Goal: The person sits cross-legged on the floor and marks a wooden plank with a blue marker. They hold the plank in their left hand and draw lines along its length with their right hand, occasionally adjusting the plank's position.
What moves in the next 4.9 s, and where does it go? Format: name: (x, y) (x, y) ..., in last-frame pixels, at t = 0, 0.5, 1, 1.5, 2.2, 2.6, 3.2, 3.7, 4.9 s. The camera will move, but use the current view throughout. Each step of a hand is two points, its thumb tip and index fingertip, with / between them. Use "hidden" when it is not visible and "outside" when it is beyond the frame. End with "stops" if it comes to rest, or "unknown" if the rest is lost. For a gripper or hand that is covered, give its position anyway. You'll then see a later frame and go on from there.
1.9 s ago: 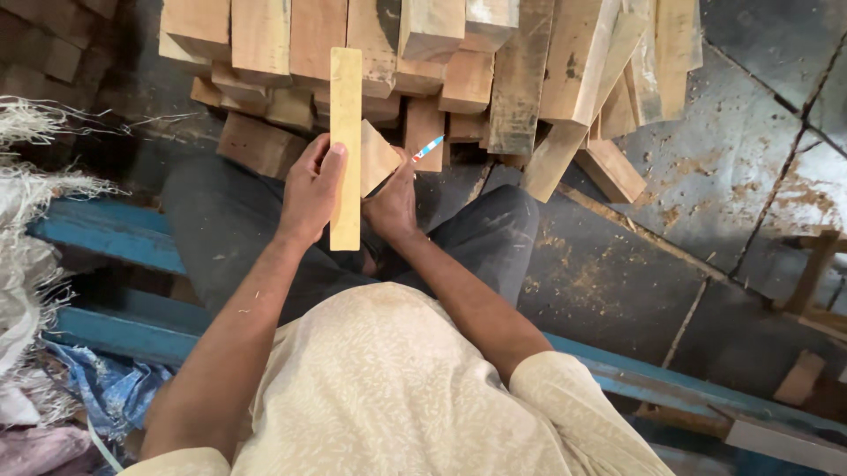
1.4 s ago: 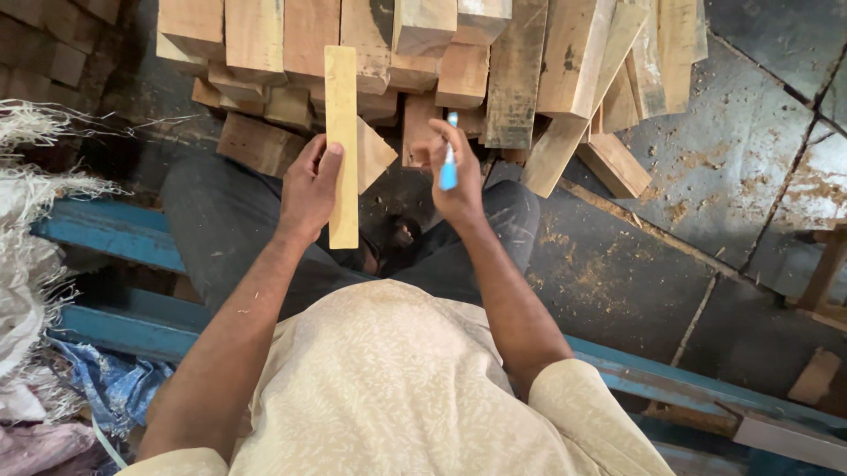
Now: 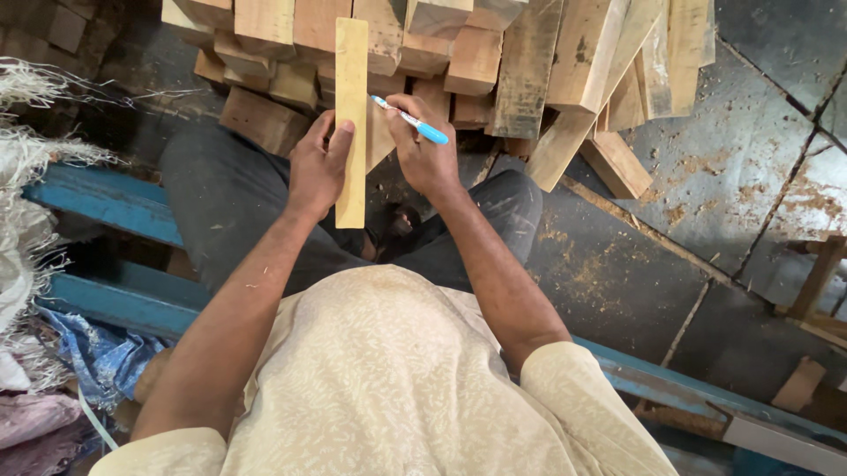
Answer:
flat yellow wooden plank: (351, 123) (354, 123) (353, 131) (350, 141) (326, 129) (312, 115) (335, 106) stops
blue and white marker: (412, 120) (406, 165) (416, 78) (401, 144) (385, 133) (404, 128) (429, 118) (416, 94) (403, 101)
square wooden block: (377, 136) (383, 132) (381, 141) (378, 152) (366, 160) (362, 113) stops
left hand: (349, 121)/(350, 115) (353, 125)/(352, 117) (351, 131)/(350, 123) (348, 141)/(352, 129) (312, 121)/(329, 118) (301, 114)/(316, 111) (331, 106)/(339, 103) stops
right hand: (391, 113)/(391, 101) (384, 161)/(384, 154) (389, 86)/(388, 80) (398, 177)/(376, 106) (393, 182)/(359, 113) (338, 148)/(402, 115) (374, 159)/(422, 100) (400, 89)/(395, 72) (383, 106)/(379, 119)

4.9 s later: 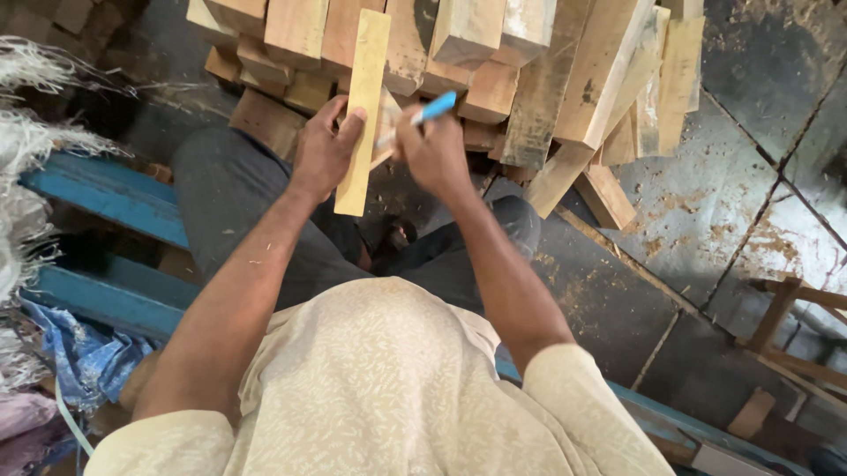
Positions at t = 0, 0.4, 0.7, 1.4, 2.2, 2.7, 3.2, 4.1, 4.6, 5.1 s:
flat yellow wooden plank: (363, 112) (360, 111) (253, 99) (215, 139) (323, 121) (379, 105) (374, 102) stops
blue and white marker: (423, 115) (398, 212) (328, 198) (398, 154) (425, 137) (424, 141) (439, 144) (437, 100) (438, 134) (420, 188)
square wooden block: (385, 128) (386, 123) (376, 132) (412, 197) (387, 121) (395, 122) (400, 117) stops
left hand: (361, 113)/(360, 105) (353, 114)/(358, 108) (245, 106)/(267, 106) (195, 138)/(219, 129) (315, 120)/(330, 113) (379, 102)/(382, 101) (375, 101)/(376, 94) (375, 98)/(374, 89) (377, 97)/(375, 88) (368, 95)/(369, 86)
right hand: (405, 118)/(398, 131) (377, 213)/(377, 212) (340, 221)/(338, 210) (377, 206)/(388, 142) (360, 156)/(417, 131) (362, 152)/(407, 132) (423, 142)/(432, 122) (418, 93)/(417, 82) (415, 132)/(410, 141) (411, 170)/(409, 164)

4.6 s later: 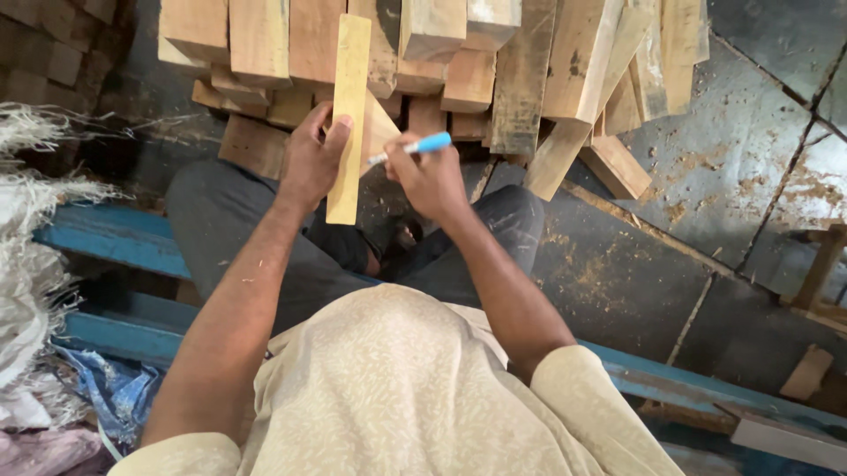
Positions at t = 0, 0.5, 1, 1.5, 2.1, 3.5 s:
flat yellow wooden plank: (348, 119) (345, 122) (230, 171) (331, 141) (336, 134) (344, 133)
blue and white marker: (413, 148) (403, 203) (376, 99) (397, 152) (430, 140) (402, 128)
square wooden block: (377, 131) (374, 132) (348, 132) (367, 140) (365, 142) (371, 145)
left hand: (347, 120)/(346, 111) (337, 120)/(341, 110) (219, 169)/(238, 161) (324, 141)/(337, 133) (333, 134)/(343, 124) (343, 136)/(342, 124)
right hand: (389, 150)/(387, 158) (392, 187)/(389, 181) (363, 164)/(362, 88) (351, 168)/(394, 133) (409, 143)/(420, 119) (382, 123)/(382, 109)

